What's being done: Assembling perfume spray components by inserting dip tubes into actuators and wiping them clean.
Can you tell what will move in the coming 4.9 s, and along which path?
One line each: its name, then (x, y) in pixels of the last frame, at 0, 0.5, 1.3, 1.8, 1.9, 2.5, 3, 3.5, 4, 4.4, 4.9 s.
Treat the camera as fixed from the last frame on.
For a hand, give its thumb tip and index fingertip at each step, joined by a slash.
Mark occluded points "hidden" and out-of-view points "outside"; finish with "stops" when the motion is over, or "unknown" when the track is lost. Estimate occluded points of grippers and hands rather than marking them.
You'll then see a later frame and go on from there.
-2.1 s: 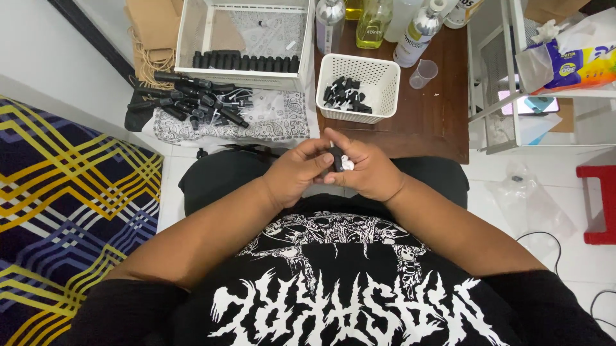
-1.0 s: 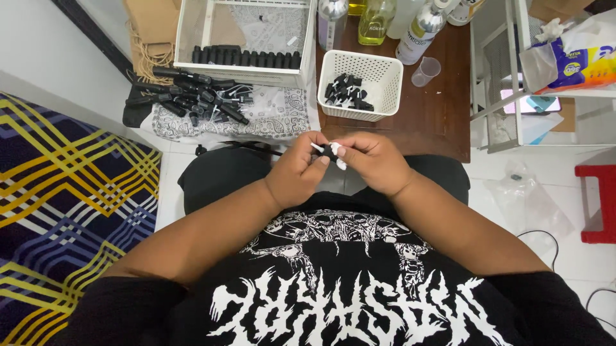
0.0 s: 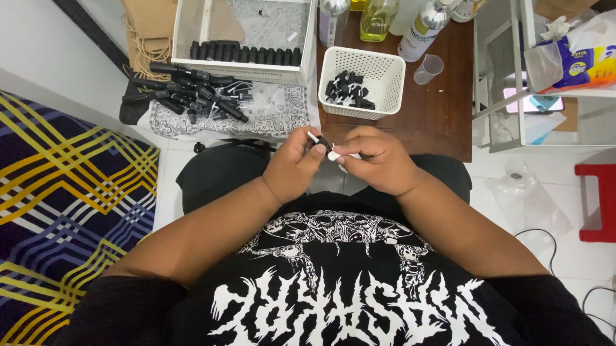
crumpled white tissue: (337, 156) (334, 163) (359, 151) (369, 138) (371, 136) (376, 130) (370, 141) (378, 131) (375, 130) (366, 131) (366, 130)
black spray pump with short white stem: (322, 142) (321, 136) (328, 100) hidden hidden hidden hidden hidden hidden hidden hidden
small clear plastic cap: hidden hidden hidden (348, 111) (353, 117) (357, 128) (361, 136) (362, 132) (363, 128) stops
left hand: (320, 146)/(319, 138) (318, 134)/(320, 132) (330, 100)/(325, 98) (354, 116)/(349, 104) (359, 126)/(350, 112) (360, 126)/(358, 127) (363, 136)/(353, 128) (352, 113)/(355, 112) (367, 128)/(357, 123) (368, 134)/(362, 126) (363, 129)/(356, 124)
right hand: (337, 161)/(335, 151) (337, 165)/(335, 159) (357, 146)/(356, 145) (367, 136)/(367, 130) (368, 133)/(370, 127) (371, 132)/(373, 124) (362, 152)/(362, 134) (371, 130)/(371, 126) (368, 132)/(370, 126) stops

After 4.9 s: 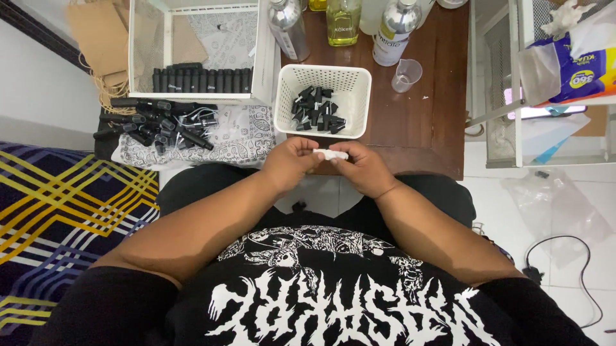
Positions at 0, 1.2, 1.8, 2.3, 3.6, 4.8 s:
crumpled white tissue: (332, 155) (334, 159) (334, 157) (334, 158) (333, 160) (289, 203)
slim black perfume bottle: (196, 138) (196, 138) (196, 138) (196, 138) (201, 130) (240, 180)
left hand: (322, 158)/(317, 151) (329, 166)/(326, 161) (327, 164)/(324, 158) (328, 165)/(326, 158) (209, 140)/(197, 129) (242, 174)/(260, 152)
right hand: (333, 160)/(332, 148) (336, 160)/(333, 154) (334, 159)/(332, 154) (330, 162)/(330, 157) (335, 166)/(330, 156) (288, 212)/(295, 197)

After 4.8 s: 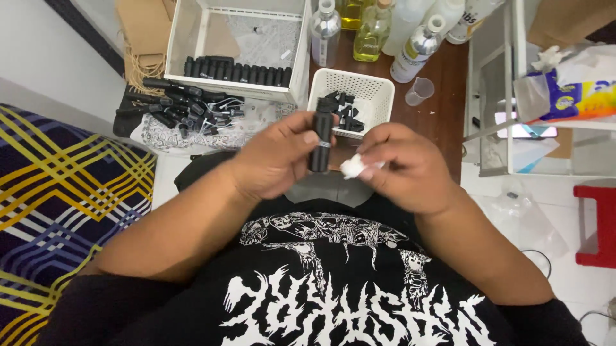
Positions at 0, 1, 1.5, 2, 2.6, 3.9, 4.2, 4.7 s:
crumpled white tissue: (354, 167) (327, 192) (320, 195) (300, 219) (310, 186) (317, 187) (303, 197) (317, 184)
slim black perfume bottle: (321, 140) (319, 219) (308, 226) (299, 211) (284, 229) (267, 234) (287, 230) (284, 228)
left hand: (319, 137)/(332, 122) (318, 170)/(336, 169) (315, 173)/(326, 169) (306, 165)/(321, 167) (301, 168)/(316, 178) (275, 160)/(319, 162) (307, 177)/(313, 182) (308, 190)/(321, 180)
right hand: (353, 175)/(359, 162) (335, 198)/(334, 188) (325, 209)/(328, 200) (306, 222)/(305, 214) (319, 192)/(317, 183) (321, 193)/(326, 193) (312, 202)/(312, 199) (322, 188)/(325, 183)

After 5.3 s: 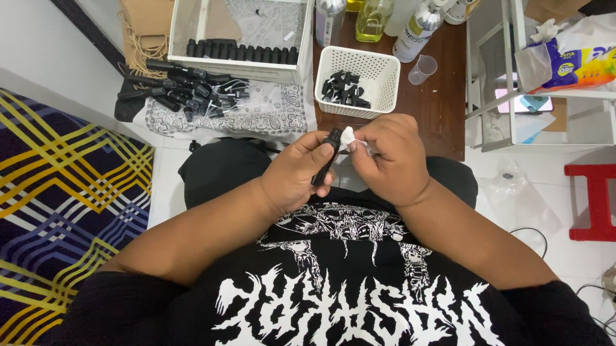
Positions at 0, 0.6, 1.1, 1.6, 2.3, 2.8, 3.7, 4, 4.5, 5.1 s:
crumpled white tissue: (347, 137) (344, 137) (325, 162) (322, 145) (361, 124) (390, 138) stops
slim black perfume bottle: (326, 159) (328, 154) (320, 148) (319, 144) (307, 102) (189, 28) (196, 51) (195, 50) (186, 45) (186, 45)
left hand: (330, 145)/(335, 141) (322, 133)/(335, 139) (307, 125)/(322, 133) (306, 122)/(321, 136) (302, 80)/(308, 101) (197, 25)/(191, 26) (183, 59)/(185, 61) (198, 48)/(179, 45) (225, 104)/(219, 105) (225, 119)/(219, 119)
right hand: (350, 140)/(353, 137) (347, 139)/(351, 136) (328, 168)/(332, 168) (325, 148)/(328, 149) (364, 127)/(363, 124) (389, 130)/(388, 137) (391, 128)/(389, 134) (390, 127)/(388, 133) (393, 131)/(390, 133) (388, 133)/(386, 135)

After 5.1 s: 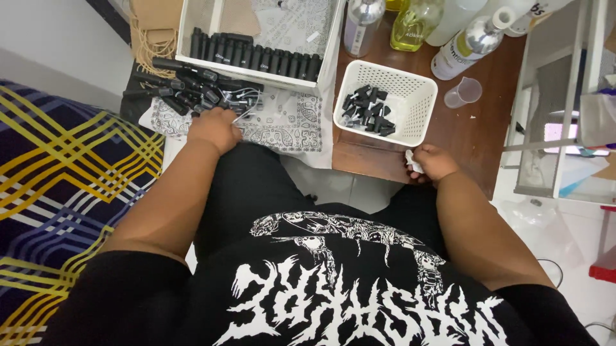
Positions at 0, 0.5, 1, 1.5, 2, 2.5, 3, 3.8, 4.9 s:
crumpled white tissue: (413, 161) (386, 181) (360, 217) (363, 234) (402, 210) (371, 204) (352, 223) (415, 185) (344, 233)
black spray pump with long dip tube: (234, 121) (257, 145) (350, 196) (352, 221) (353, 227) (340, 217) (342, 211) (317, 220) (327, 220)
small clear plastic cap: hidden hidden hidden hidden hidden hidden hidden (310, 235) (336, 226)
left hand: (235, 125)/(230, 123) (254, 139)/(271, 138) (347, 199)/(348, 214) (354, 230)/(348, 243) (351, 222)/(341, 241) (341, 214)/(340, 230) (339, 213)/(333, 233) (315, 214)/(336, 211) (338, 204)/(337, 218)
right hand: (411, 156)/(408, 156) (385, 177)/(381, 176) (353, 214)/(352, 199) (357, 229)/(357, 228) (402, 199)/(397, 195) (371, 196)/(370, 200) (345, 207)/(344, 208) (421, 168)/(417, 171) (318, 242)/(341, 234)

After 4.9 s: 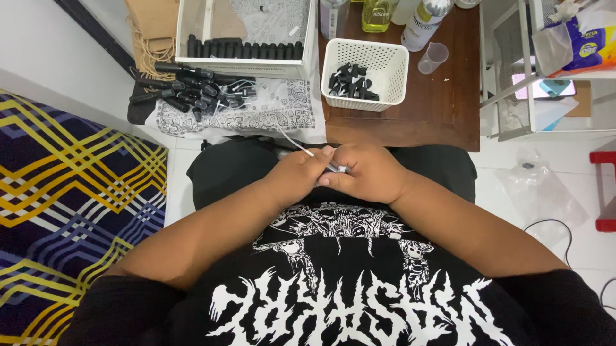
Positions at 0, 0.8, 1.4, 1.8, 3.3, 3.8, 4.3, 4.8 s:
crumpled white tissue: (341, 169) (369, 152) (345, 153) (342, 156) (327, 159) (334, 160) (326, 153) (324, 154)
black spray pump with long dip tube: (324, 163) (294, 145) (307, 161) (296, 156) (299, 157) (301, 161) (298, 156) (298, 156)
small clear plastic cap: (333, 167) (355, 147) (329, 162) (316, 149) (322, 157) (325, 161) (319, 149) (321, 151)
left hand: (332, 146)/(334, 167) (288, 128)/(299, 151) (324, 156)/(331, 145) (318, 154)/(315, 141) (330, 165)/(321, 150) (334, 171)/(325, 154) (323, 151)/(324, 142) (327, 155)/(323, 140)
right hand: (319, 180)/(339, 172) (350, 158)/(351, 146) (337, 161)/(324, 132) (336, 161)/(334, 161) (335, 158)/(335, 153) (333, 160)/(340, 153) (333, 157)/(334, 150) (334, 159)/(333, 154)

